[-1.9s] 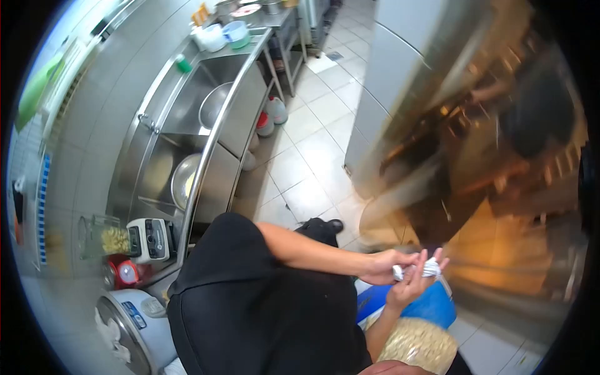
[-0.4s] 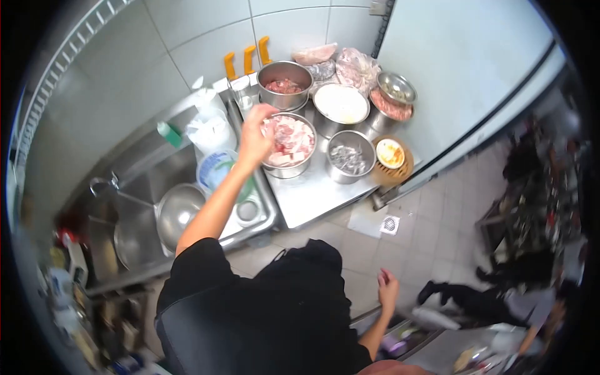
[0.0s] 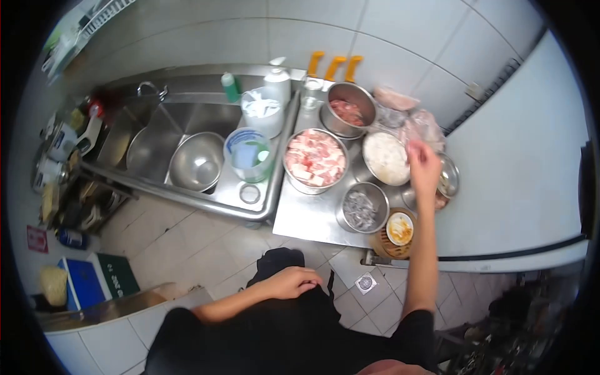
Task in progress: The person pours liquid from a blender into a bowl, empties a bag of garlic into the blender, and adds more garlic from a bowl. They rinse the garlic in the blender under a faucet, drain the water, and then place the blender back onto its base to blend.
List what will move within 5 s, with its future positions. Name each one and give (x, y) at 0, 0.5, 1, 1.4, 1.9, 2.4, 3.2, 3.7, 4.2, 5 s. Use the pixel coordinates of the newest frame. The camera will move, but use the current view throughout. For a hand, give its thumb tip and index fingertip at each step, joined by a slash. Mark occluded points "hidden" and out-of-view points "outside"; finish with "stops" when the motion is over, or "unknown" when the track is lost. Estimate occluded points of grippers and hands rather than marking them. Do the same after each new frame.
large knife with yellow handle: (352, 71) (350, 72) (386, 9) (197, 129) (78, 209) (58, 220) (41, 245) (36, 268) (35, 269) (45, 276)
clear plastic bag of peeled garlic: (53, 284) (53, 284) (53, 284) (53, 284) (53, 284) (53, 284) (53, 284) (50, 286) (45, 283) (40, 279)
left hand: (312, 283)/(319, 279) (248, 245)/(250, 241) (245, 225)/(247, 220) (149, 180)/(157, 168) (77, 228)/(78, 225) (38, 233)/(38, 231) (36, 266)/(33, 271) unknown
right hand: (411, 145)/(410, 142) (348, 61)/(357, 67) outside (175, 35)/(177, 43) (75, 173)/(74, 158) (60, 217)/(63, 218) (42, 244)/(44, 245) (35, 266)/(37, 269) (34, 267)/(36, 271) (43, 274)/(45, 278)

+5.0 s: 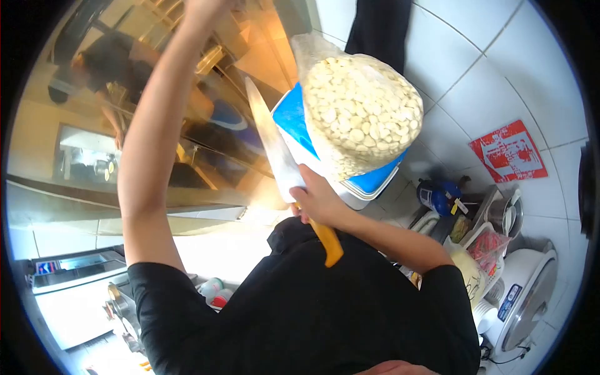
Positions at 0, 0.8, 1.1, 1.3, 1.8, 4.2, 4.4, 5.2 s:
large knife with yellow handle: (289, 176) (167, 267) (129, 302) (101, 298) (105, 349) hidden hidden hidden
knotted scrap of clear plastic: hidden (159, 326) (158, 335) (162, 346) hidden hidden hidden hidden
small steel bowl: (394, 351) (394, 351) (394, 351) (394, 351) (394, 351) (394, 351) (394, 351) (430, 335)
left hand: outside (164, 325)/(158, 322) (162, 336)/(160, 336) (167, 344)/(162, 347) (157, 357)/(157, 357) (102, 318)/(75, 308) (366, 79)/(368, 73) (347, 148)/(366, 157)
right hand: (295, 180)/(294, 168) (167, 264)/(165, 263) (124, 294)/(124, 297) (101, 299)/(102, 302) (102, 347)/(103, 348) outside (359, 372)/(357, 362) (398, 346)/(413, 347)

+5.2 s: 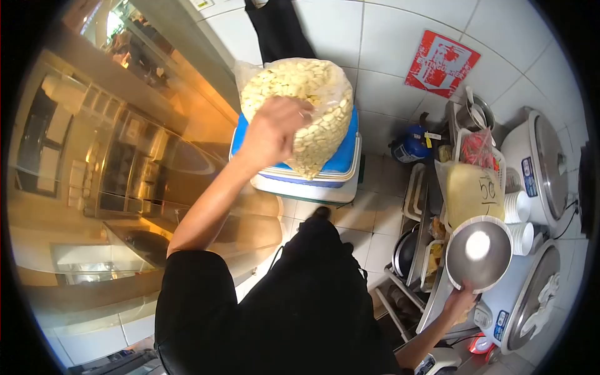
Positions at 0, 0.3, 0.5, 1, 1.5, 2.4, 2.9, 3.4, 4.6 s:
clear plastic bag of peeled garlic: (298, 111) (298, 113) (300, 115) (296, 111) (294, 120) (288, 132) (293, 116) stops
small steel bowl: (479, 253) (367, 70) (281, 55) (273, 59) (279, 73) (291, 82) (303, 64) outside outside
left hand: (291, 122)/(307, 118) (259, 67)/(248, 70) (244, 67)/(246, 64) (230, 63)/(250, 43) (243, 55)/(253, 35) (250, 40)/(251, 22) (261, 42)/(272, 21) (405, 277)/(429, 263) (484, 366)/(491, 363)
right hand: (458, 283)/(473, 274) (399, 98)/(405, 67) (314, 58)/(296, 21) (300, 54)/(277, 31) (300, 68)/(292, 44) (300, 90)/(307, 83) (304, 85)/(305, 81) outside outside

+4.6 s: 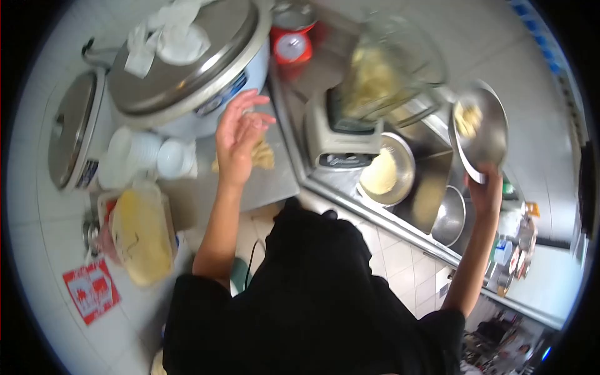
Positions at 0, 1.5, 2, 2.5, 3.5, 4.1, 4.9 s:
small steel bowl: (479, 129) (292, 164) stops
clear blender jar: (386, 73) (494, 177) (465, 193) (455, 178) (459, 186) (446, 175) (447, 176)
chrome faucet: (480, 152) (480, 152) (467, 141) (483, 159) (476, 151) stops
left hand: (258, 118)/(254, 90) (436, 158)/(440, 142) (461, 149)/(471, 151) (482, 162)/(479, 159) (464, 191)/(460, 192) (460, 185)/(457, 183) (460, 185)/(457, 183)
right hand: (478, 164)/(476, 165) (519, 214)/(511, 216) (478, 204)/(473, 211) (471, 193)/(467, 202) (479, 208)/(475, 214) (495, 262)/(489, 266) (447, 288)/(445, 283)

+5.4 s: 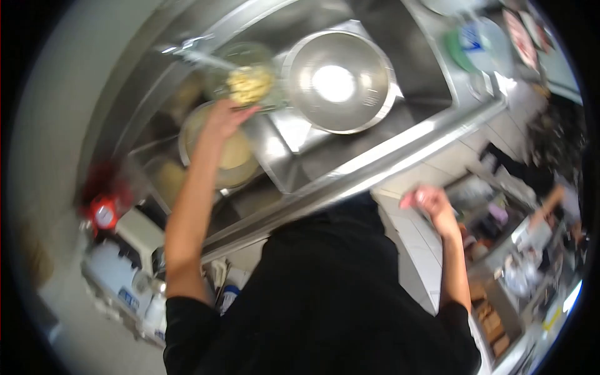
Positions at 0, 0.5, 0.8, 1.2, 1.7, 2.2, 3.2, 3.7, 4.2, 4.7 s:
clear blender jar: (246, 79) (247, 80) (242, 77) (240, 74) (242, 77) (248, 80) (251, 82) (260, 78) (268, 76) (268, 74)
chrome faucet: (186, 51) (186, 51) (186, 51) (186, 51) (186, 51) (183, 46) (195, 45) (207, 44) stops
left hand: (239, 101)/(245, 94) (236, 102)/(242, 95) (234, 101)/(240, 93) (236, 95)/(243, 89) (203, 95)/(205, 83) (201, 62)/(204, 39) (213, 40)/(216, 35) (214, 40)/(212, 40) stops
right hand: (422, 197)/(408, 197) (511, 156)/(484, 156) (483, 134)/(444, 123) (258, 83)/(274, 98) (263, 85)/(269, 94) (271, 88)/(275, 98) (272, 90)/(277, 100) (286, 90)/(287, 96) (291, 86)/(294, 91) (291, 85)/(294, 89)

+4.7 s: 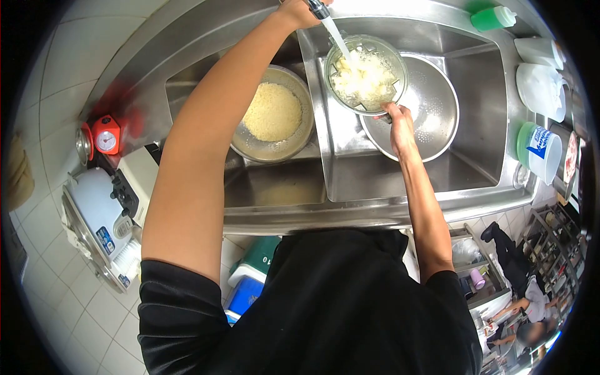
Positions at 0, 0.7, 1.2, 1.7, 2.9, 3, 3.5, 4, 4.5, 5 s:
clear blender jar: (366, 76) (362, 77) (399, 117) (430, 161) (458, 176) (460, 178) (462, 180) (459, 178) (484, 217) (90, 252)
chrome faucet: (316, 7) (308, 3) outside (307, 2) (307, 2) (307, 2) (307, 2) (307, 2) (307, 2) hidden
left hand: (331, 9)/(322, 7) outside/(313, 0) outside (422, 141)/(438, 140) (472, 147)/(476, 146) (495, 151)/(497, 151) (563, 118)/(558, 118) unknown
right hand: (387, 101)/(382, 103) (385, 103)/(378, 106) (419, 151)/(413, 149) (443, 199)/(438, 188) (460, 210)/(447, 211) (461, 212)/(448, 215) (463, 215)/(454, 207) (459, 211)/(450, 217) (486, 259)/(478, 243) (70, 309)/(82, 285)

